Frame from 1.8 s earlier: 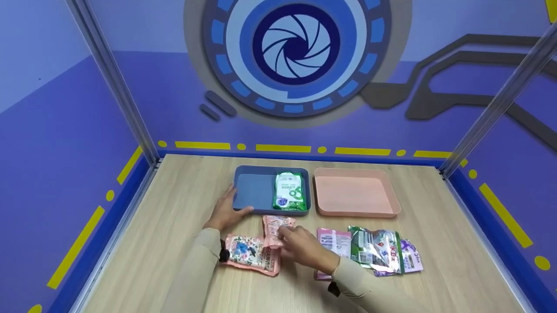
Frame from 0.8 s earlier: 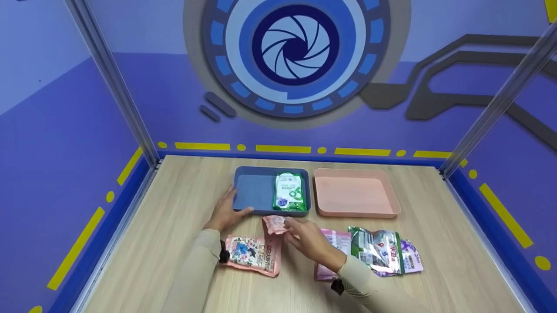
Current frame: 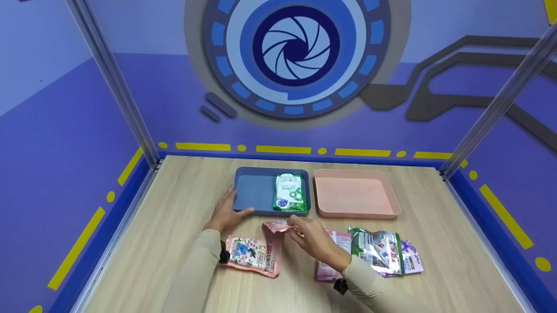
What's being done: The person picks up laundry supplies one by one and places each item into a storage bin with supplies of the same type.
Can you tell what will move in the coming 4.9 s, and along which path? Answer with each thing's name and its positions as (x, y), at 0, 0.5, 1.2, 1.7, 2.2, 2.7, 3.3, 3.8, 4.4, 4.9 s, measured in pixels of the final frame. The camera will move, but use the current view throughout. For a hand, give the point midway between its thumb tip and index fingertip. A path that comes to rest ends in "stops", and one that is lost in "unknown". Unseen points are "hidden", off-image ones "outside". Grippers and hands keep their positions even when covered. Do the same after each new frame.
small pink detergent pouch with printed text: (278, 226) (278, 226) (282, 223) (283, 216) (283, 213) (283, 207) (282, 199) (279, 195) (277, 192) (275, 189)
right hand: (293, 232) (294, 231) (298, 226) (299, 221) (300, 218) (300, 213) (297, 205) (293, 201) (290, 198) (287, 195)

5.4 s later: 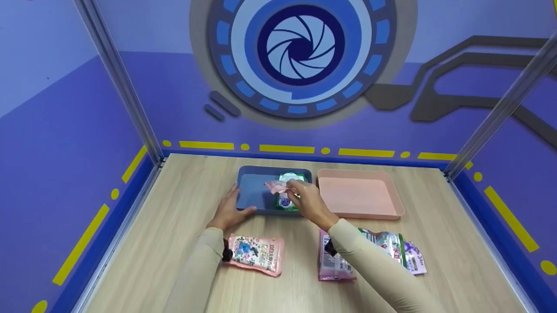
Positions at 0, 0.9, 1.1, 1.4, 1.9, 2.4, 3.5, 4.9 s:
right hand: (290, 193) (285, 188) (284, 187) (280, 187) (277, 185) (275, 185) (274, 193) (272, 204)

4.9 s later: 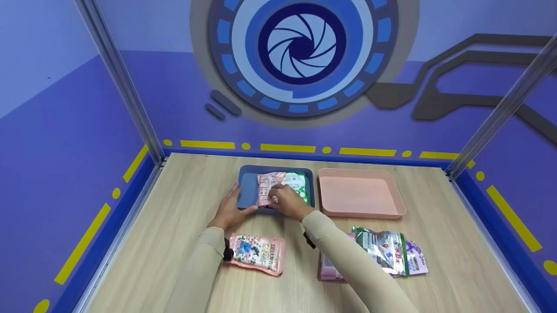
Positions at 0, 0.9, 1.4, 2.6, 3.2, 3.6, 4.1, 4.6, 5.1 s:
right hand: (273, 203) (273, 203) (273, 201) (267, 219) (261, 235) (260, 241) (258, 248) (255, 252) (252, 255)

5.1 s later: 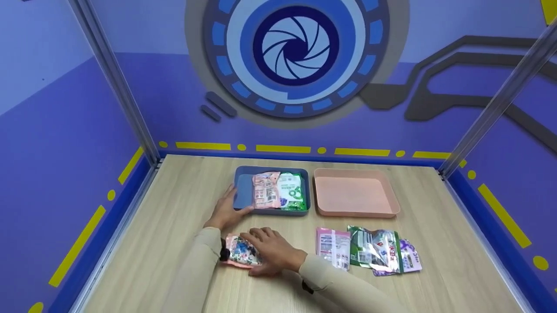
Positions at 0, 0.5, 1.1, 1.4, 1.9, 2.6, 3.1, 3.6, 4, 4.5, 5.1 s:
pink pouch with blue floral design: (252, 254) (253, 253) (253, 252) (253, 251) (254, 250) (255, 250) (255, 249) (256, 248) (257, 247) (259, 246) (261, 243)
right hand: (248, 255) (250, 257) (250, 255) (251, 255) (253, 255) (254, 256) (255, 255) (255, 255) (260, 254) (262, 252) (265, 252)

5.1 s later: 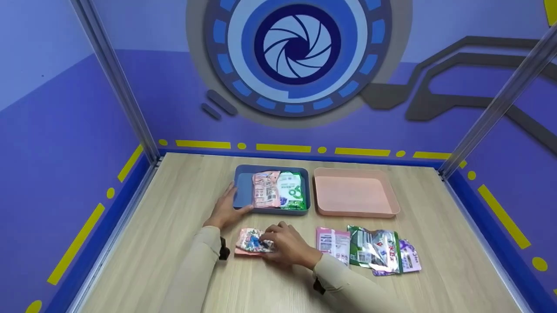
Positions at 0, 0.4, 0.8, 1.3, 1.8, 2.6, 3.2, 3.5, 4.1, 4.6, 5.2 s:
pink pouch with blue floral design: (260, 243) (263, 240) (265, 239) (266, 237) (268, 232) (271, 218) (272, 205) (273, 201) (271, 194) (270, 189) (266, 186)
right hand: (264, 251) (267, 250) (270, 248) (272, 246) (274, 241) (278, 226) (279, 212) (279, 209) (278, 202) (277, 199) (274, 195)

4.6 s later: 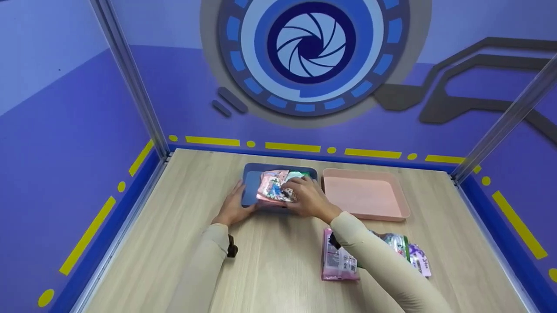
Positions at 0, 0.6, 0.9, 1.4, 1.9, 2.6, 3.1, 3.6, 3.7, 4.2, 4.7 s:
pink pouch with blue floral design: (278, 188) (275, 185) (274, 183) (272, 180) (270, 180) (269, 180) (268, 182) (267, 184) stops
right hand: (286, 198) (283, 194) (281, 191) (279, 188) (277, 187) (274, 187) (273, 189) (273, 191) (272, 191) (267, 191) (267, 189)

